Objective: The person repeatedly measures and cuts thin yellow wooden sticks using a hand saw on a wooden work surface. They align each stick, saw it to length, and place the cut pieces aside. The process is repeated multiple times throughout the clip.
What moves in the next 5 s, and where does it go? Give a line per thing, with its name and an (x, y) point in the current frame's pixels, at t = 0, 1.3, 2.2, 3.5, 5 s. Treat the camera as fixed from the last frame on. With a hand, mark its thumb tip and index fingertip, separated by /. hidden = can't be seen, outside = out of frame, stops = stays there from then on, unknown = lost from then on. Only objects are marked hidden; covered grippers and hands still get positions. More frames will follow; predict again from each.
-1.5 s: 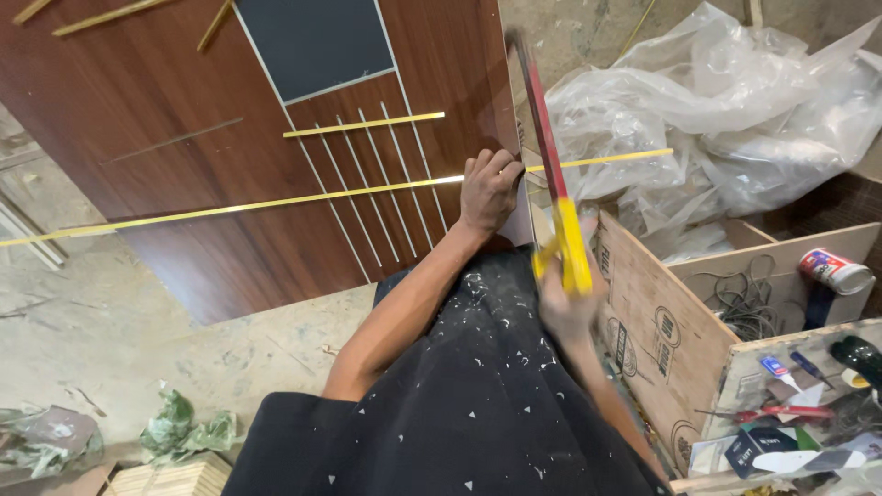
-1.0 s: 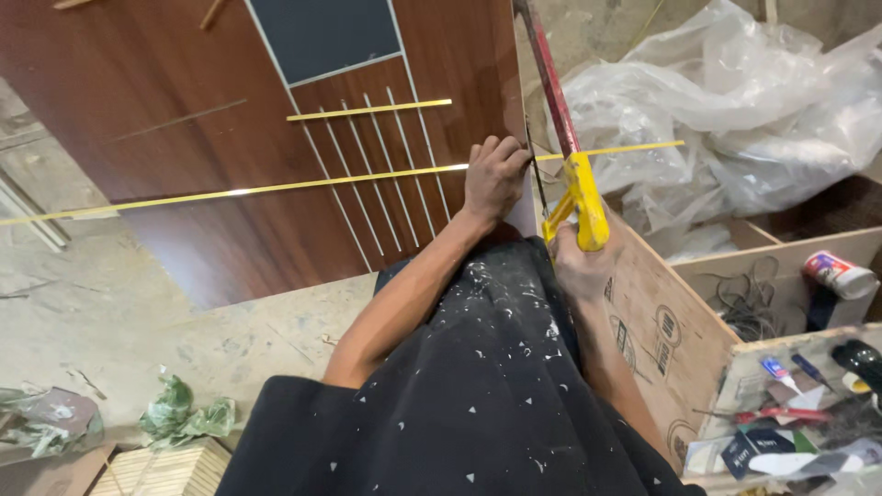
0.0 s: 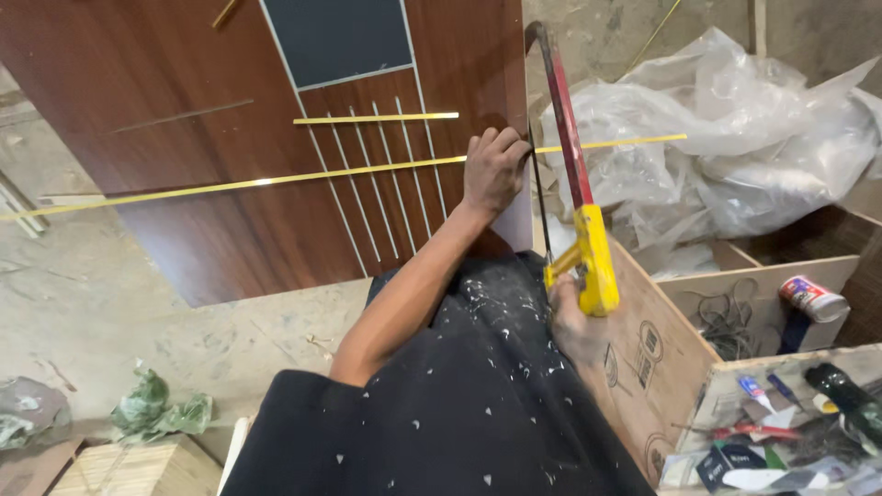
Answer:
hacksaw with yellow handle and red frame: (572, 176) (570, 153) (577, 151) (569, 163) (569, 163)
long thin yellow strip: (345, 172) (323, 157) (318, 153) (325, 151) (329, 144)
left hand: (524, 156)/(527, 152) (527, 133)/(529, 126) stops
right hand: (561, 262)/(572, 249) (563, 241)/(566, 241) (571, 239)/(573, 241) (568, 258)/(581, 247) (566, 258)/(572, 254)

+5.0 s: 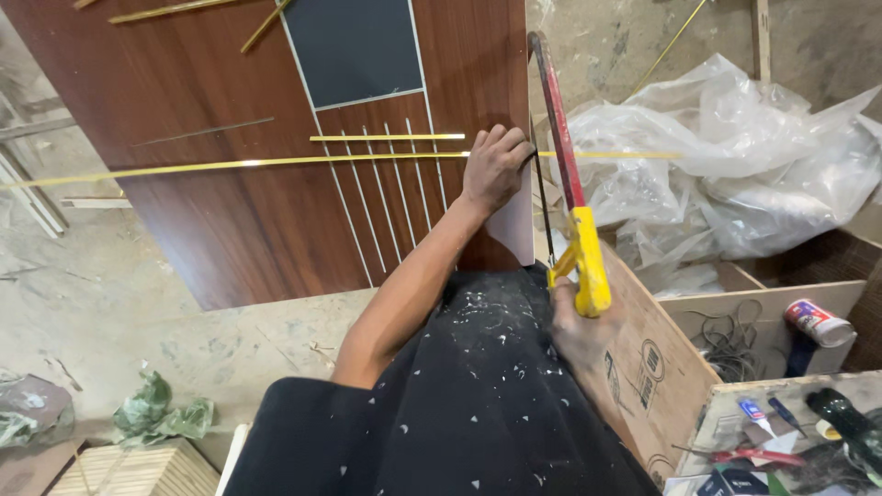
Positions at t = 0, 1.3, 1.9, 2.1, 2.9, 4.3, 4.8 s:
hacksaw with yellow handle and red frame: (569, 182) (567, 140) (657, 54) outside (475, 32) stops
long thin yellow strip: (342, 158) (336, 164) (235, 177) (203, 205) (128, 232) (193, 227) (91, 248)
short yellow stick: (387, 136) (387, 136) (387, 136) (387, 136) (387, 136) (428, 208) (424, 208)
short yellow stick: hidden hidden hidden hidden (565, 201) (316, 26) (316, 26)
left hand: (530, 150)/(534, 147) (529, 154)/(537, 150) (530, 151)/(533, 143) (530, 189)/(534, 180) (525, 208)/(523, 203) (443, 209)/(445, 195) (455, 190)/(446, 188)
right hand: (566, 273)/(571, 269) (556, 218)/(568, 203) (677, 158)/(693, 130) (588, 67)/(608, 11) (571, 211)/(553, 191) (469, 207)/(450, 194) (450, 227)/(420, 205)

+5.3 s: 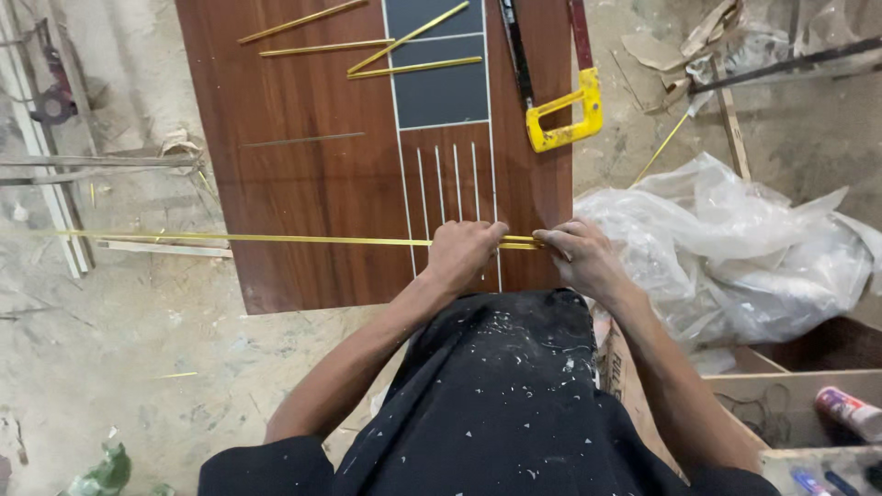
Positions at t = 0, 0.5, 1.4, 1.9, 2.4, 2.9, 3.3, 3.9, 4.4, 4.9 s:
hacksaw with yellow handle and red frame: (554, 66) (554, 66) (554, 66) (554, 66) (554, 66) (554, 66) (554, 66) (554, 66) (554, 66) (544, 27)
long thin yellow strip: (276, 238) (286, 243) (338, 228) (339, 233) (348, 234) (302, 236) (310, 229) (325, 233) (334, 252) (282, 251)
short yellow stick: (510, 244) (520, 253) (537, 239) (537, 242) (537, 243) (523, 249) (543, 247) (558, 245) (547, 185) (466, 170)
left hand: (495, 245)/(498, 239) (504, 254)/(518, 245) (537, 242)/(555, 232) (544, 247)/(560, 235) (552, 249)/(564, 238) (579, 261)/(588, 251) (538, 254)/(531, 224) (505, 244)/(500, 242) (498, 269)/(492, 265) (491, 264)/(486, 260)
right hand: (547, 248)/(535, 234) (547, 263)/(535, 248) (604, 251)/(611, 247) (608, 253)/(616, 251) (611, 253)/(624, 253) (598, 261)/(585, 242) (631, 259)/(618, 249) (648, 257)/(635, 244) (582, 205)/(572, 183) (570, 100)/(601, 74)

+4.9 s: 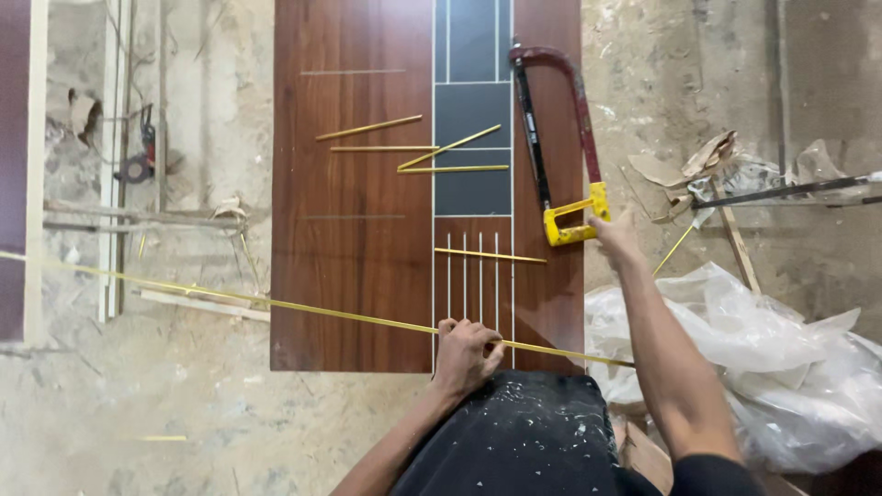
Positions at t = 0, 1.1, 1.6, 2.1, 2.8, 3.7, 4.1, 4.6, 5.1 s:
hacksaw with yellow handle and red frame: (562, 149) (626, 261) (617, 270) (667, 316) (647, 331) (626, 323) (624, 324) (627, 310) (619, 278)
long thin yellow strip: (317, 310) (440, 270) (445, 273) (450, 278) (439, 289) (450, 290) stops
left hand: (507, 344)/(502, 339) (580, 278)/(572, 268) (584, 284)/(577, 271) (585, 296)/(582, 286) (571, 307)/(579, 300) (580, 307)/(583, 301) (580, 307)/(584, 300) (578, 312)/(583, 302) (579, 316)/(583, 306)
right hand: (583, 206)/(610, 187) (598, 390)/(616, 356) (595, 393)/(617, 352) (653, 468)/(657, 444) (646, 441)/(647, 439) (626, 431)/(636, 410) (623, 428)/(623, 414) (618, 391)/(620, 371) (618, 370)/(620, 355)

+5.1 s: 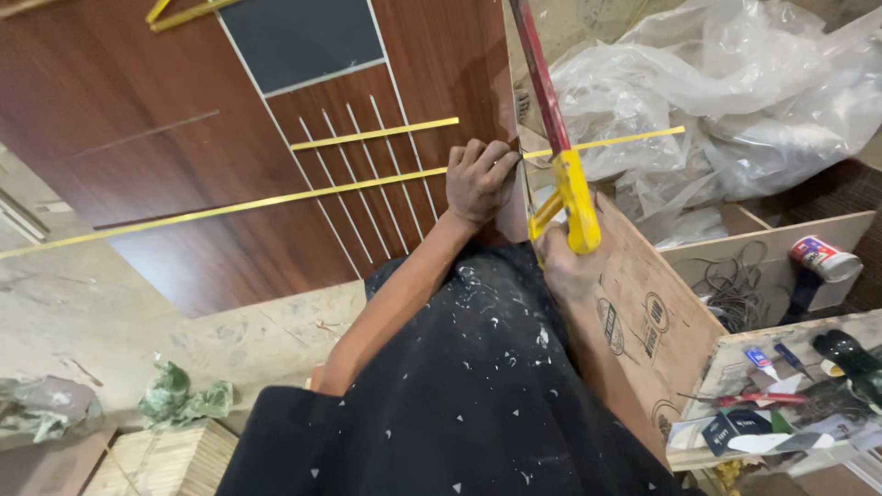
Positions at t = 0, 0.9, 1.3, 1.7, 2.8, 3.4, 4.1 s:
hacksaw with yellow handle and red frame: (554, 135) (552, 143) (570, 179) (568, 178) (512, 172) (535, 179) (558, 135)
long thin yellow strip: (342, 187) (337, 174) (347, 177) (356, 178) (373, 166) (367, 170) (378, 141)
left hand: (514, 168)/(518, 155) (514, 156)/(518, 148) (516, 155)/(516, 150) (514, 154)/(517, 149) (510, 133)/(511, 125) (508, 134)/(513, 121) (511, 106)/(516, 98)
right hand: (556, 245)/(560, 225) (550, 239)/(547, 252) (566, 272)/(574, 263) (561, 253)/(574, 237) (515, 268)/(529, 233) (529, 253)/(541, 219) (552, 222)/(559, 192)

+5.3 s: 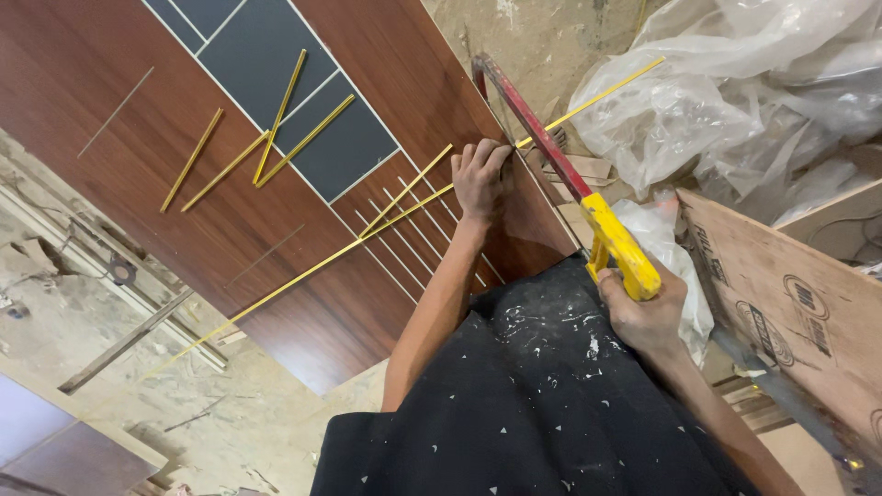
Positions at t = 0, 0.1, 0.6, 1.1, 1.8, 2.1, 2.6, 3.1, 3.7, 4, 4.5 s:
hacksaw with yellow handle and red frame: (568, 182) (568, 185) (566, 181) (535, 139) (517, 117) (580, 100) (388, 57) (354, 92) stops
long thin yellow strip: (386, 226) (385, 227) (388, 225) (382, 227) (388, 225) (380, 232) (356, 321) (375, 299) (301, 348) (279, 373) (265, 364)
short yellow stick: (405, 192) (405, 192) (405, 192) (405, 192) (405, 192) (405, 192) (405, 192) (405, 192) (405, 192) (405, 192) (448, 205)
short yellow stick: hidden hidden hidden hidden hidden hidden hidden hidden (581, 157) (387, 148) (277, 144)
left hand: (511, 155)/(510, 150) (510, 155)/(510, 150) (514, 160)/(515, 149) (517, 158)/(515, 143) (517, 158)/(515, 146) (513, 161)/(514, 151) (525, 253)/(529, 237) (500, 255)/(504, 244) (511, 256)/(521, 249) (537, 276)/(539, 261) (499, 266)/(504, 254)
right hand: (606, 275)/(608, 249) (609, 276)/(612, 248) (604, 263)/(607, 233) (577, 223)/(575, 217) (554, 189)/(550, 175) (620, 191)/(634, 167) (464, 74)/(460, 41) (549, 237)/(537, 220) (519, 189)/(506, 177) (356, 215)/(332, 217) (443, 198)/(429, 195)

